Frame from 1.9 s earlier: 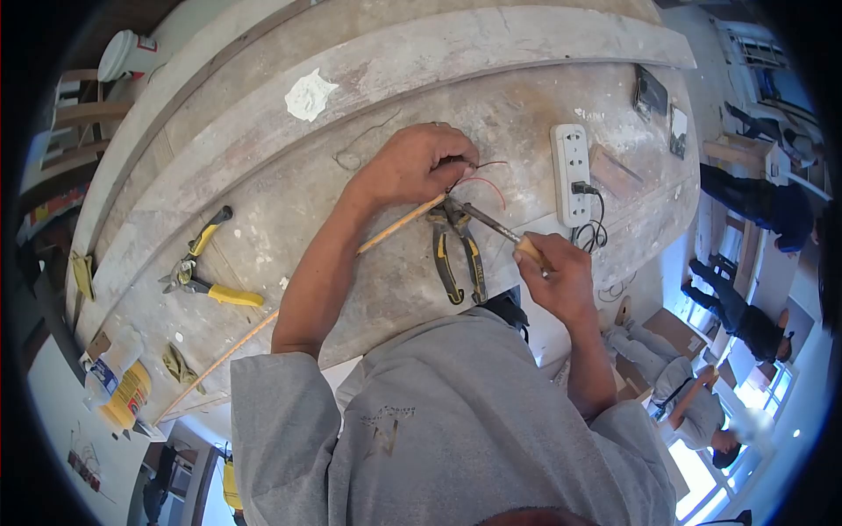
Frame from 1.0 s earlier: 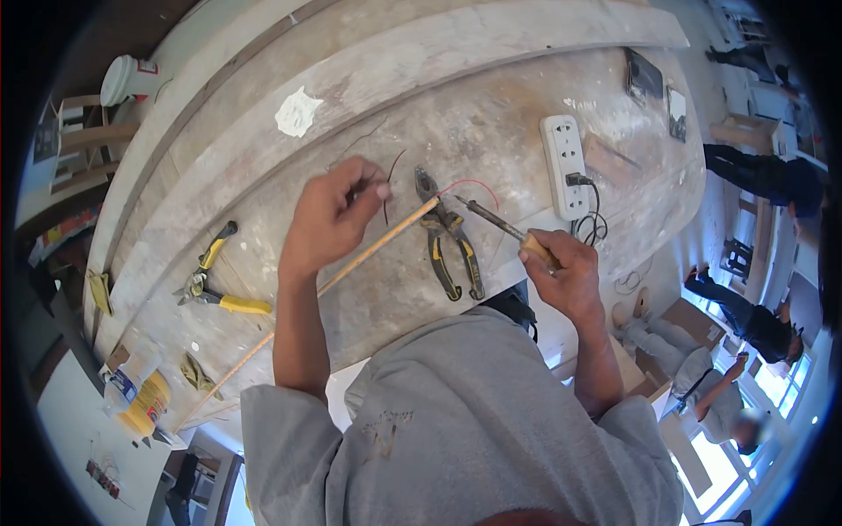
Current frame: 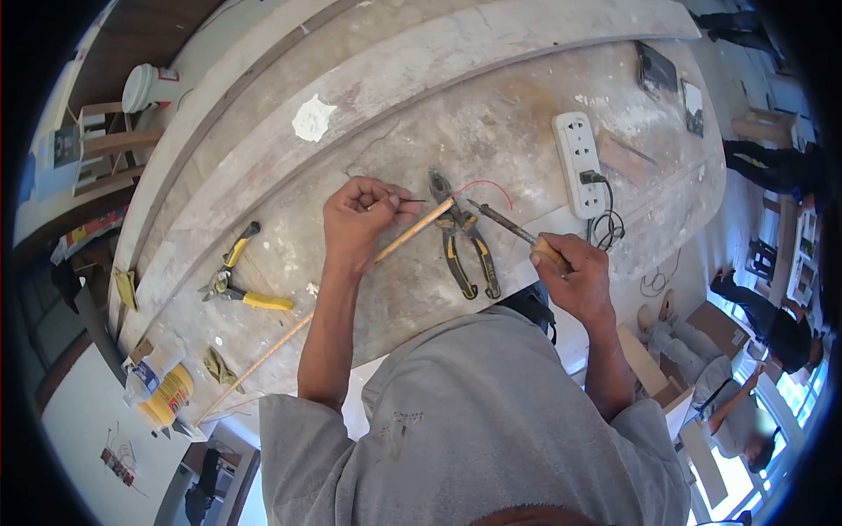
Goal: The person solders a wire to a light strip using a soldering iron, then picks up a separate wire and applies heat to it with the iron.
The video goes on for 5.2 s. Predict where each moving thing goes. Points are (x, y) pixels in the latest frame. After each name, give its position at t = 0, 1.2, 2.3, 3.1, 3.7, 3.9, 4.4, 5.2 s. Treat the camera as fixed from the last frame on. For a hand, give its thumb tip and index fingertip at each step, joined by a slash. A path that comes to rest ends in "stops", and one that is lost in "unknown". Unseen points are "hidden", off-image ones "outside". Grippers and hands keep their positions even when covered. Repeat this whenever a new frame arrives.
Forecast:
soldering iron with wooden handle: (526, 237) (543, 247) (521, 222) (522, 226) (505, 179) (510, 182) (518, 184) (528, 194)
short black wire: (395, 200) hidden (377, 224) (412, 166) (400, 190) (402, 192) (381, 203) (380, 234)
thin gray solder wire: (367, 147) hidden hidden hidden hidden hidden (405, 206) (406, 209)
left hand: (392, 193)/(392, 188) (358, 184)/(354, 176) (371, 224)/(377, 216) (424, 180)/(424, 170) (402, 192)/(400, 184) (407, 193)/(405, 185) (392, 209)/(388, 202) (379, 237)/(372, 233)
right hand: (536, 255)/(542, 236) (551, 267)/(554, 249) (535, 240)/(540, 223) (535, 242)/(539, 225) (505, 199)/(523, 197) (508, 201)/(524, 205) (513, 207)/(528, 213) (521, 219)/(532, 208)

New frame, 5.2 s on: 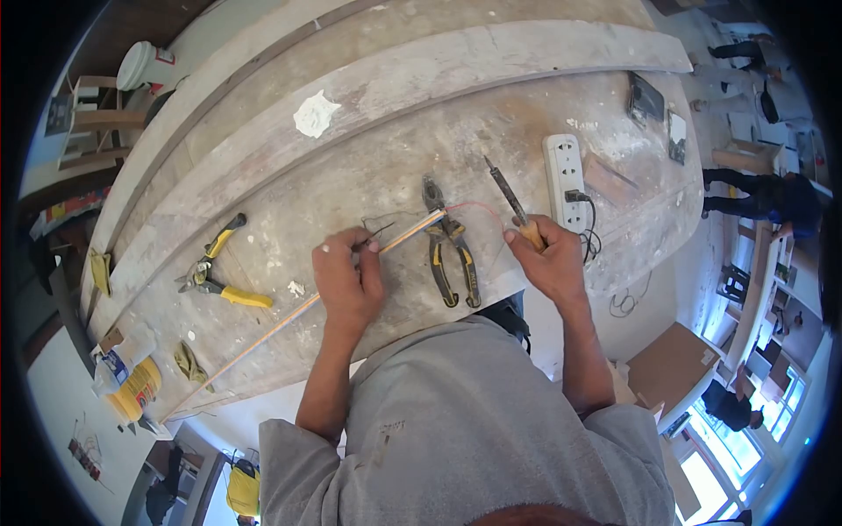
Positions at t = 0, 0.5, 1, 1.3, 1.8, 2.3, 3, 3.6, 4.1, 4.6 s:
soldering iron with wooden handle: (516, 208) (542, 193) (505, 187) (495, 167) (497, 163) (503, 240) (499, 247) stops
short black wire: (371, 235) (373, 215) hidden hidden hidden hidden (402, 199) stops
long orange LED light strip: (311, 301) (311, 301) (308, 301) (312, 301) (313, 301) (311, 299) (328, 284) stops
short red wire: (478, 204) (480, 198) (476, 197) (471, 188) (470, 195) (481, 191) stops
left hand: (369, 238)/(363, 234) (376, 209)/(368, 200) (394, 221)/(395, 198) (408, 241)/(405, 223) (407, 238)/(404, 227) (403, 237)/(399, 228) (394, 198)/(401, 193) stops
right hand: (508, 231)/(518, 221) (552, 213)/(554, 190) (495, 211)/(509, 220) (494, 187)/(513, 192) (494, 185)/(507, 176) (507, 259)/(514, 232) stops

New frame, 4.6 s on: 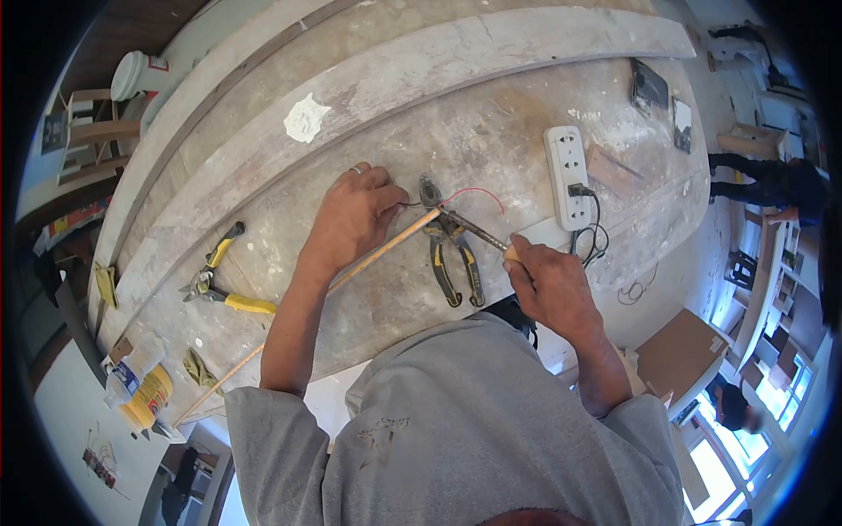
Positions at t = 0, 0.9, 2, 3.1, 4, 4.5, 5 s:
soldering iron with wooden handle: (497, 243) (497, 246) (506, 223) stops
right hand: (510, 263)/(516, 235) (510, 263)/(514, 242) (526, 238)/(544, 242) (529, 244)/(535, 218) (538, 244)/(534, 213) (537, 244)/(531, 215) (540, 247)/(528, 209)

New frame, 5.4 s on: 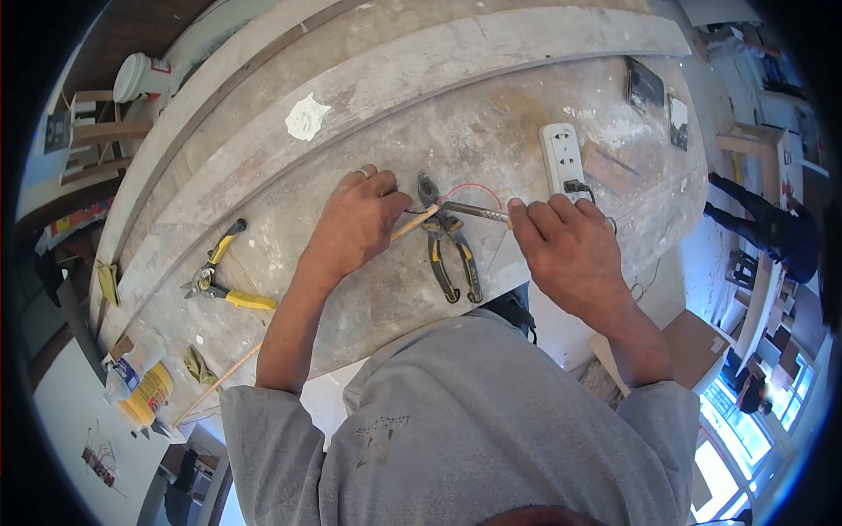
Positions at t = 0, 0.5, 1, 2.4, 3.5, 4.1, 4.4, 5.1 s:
short black wire: (410, 210) (413, 207) (413, 203) (398, 202) (395, 198) (398, 201) (400, 203) (407, 194)
left hand: (393, 209)/(398, 209) (396, 211)/(406, 203) (400, 207)/(406, 199) (403, 212)/(401, 206) (405, 207)/(399, 203) (401, 215)/(400, 207) (399, 215)/(402, 206) (412, 203)/(411, 196)

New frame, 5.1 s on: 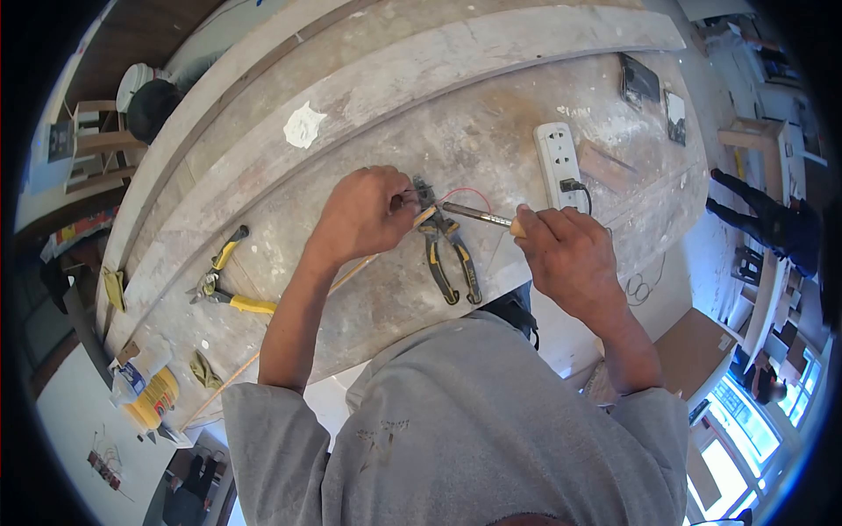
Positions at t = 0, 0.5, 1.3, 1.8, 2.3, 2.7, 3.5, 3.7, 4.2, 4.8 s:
short black wire: (403, 197) (408, 218) (411, 230) (412, 233) (414, 234) stops
left hand: (408, 206)/(407, 199) (417, 219)/(411, 214) (418, 234)/(413, 230) stops

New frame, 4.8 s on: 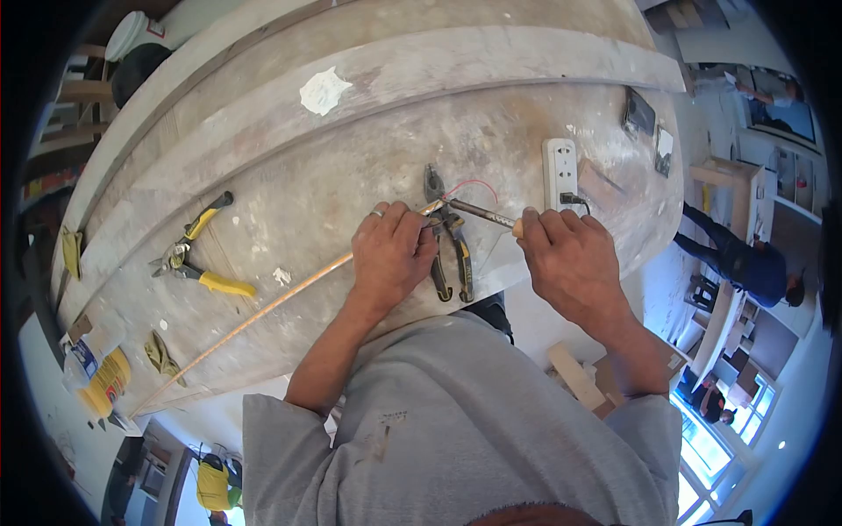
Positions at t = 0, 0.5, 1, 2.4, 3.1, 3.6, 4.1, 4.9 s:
short black wire: (428, 224) (428, 226) (429, 224) (372, 186) (378, 220) (383, 230) stops
left hand: (421, 226)/(421, 222) (420, 228)/(422, 222) (419, 227)/(422, 221) (397, 171)/(397, 166) (387, 223)/(386, 208) (397, 232)/(389, 216) (397, 230)/(390, 221) (396, 229)/(388, 223)
right hand: (540, 245)/(536, 220) (526, 246)/(528, 212) (528, 245)/(530, 216) (529, 255)/(527, 218) (524, 254)/(530, 220) (522, 254)/(528, 219) (525, 254)/(531, 219) (528, 250)/(528, 215)

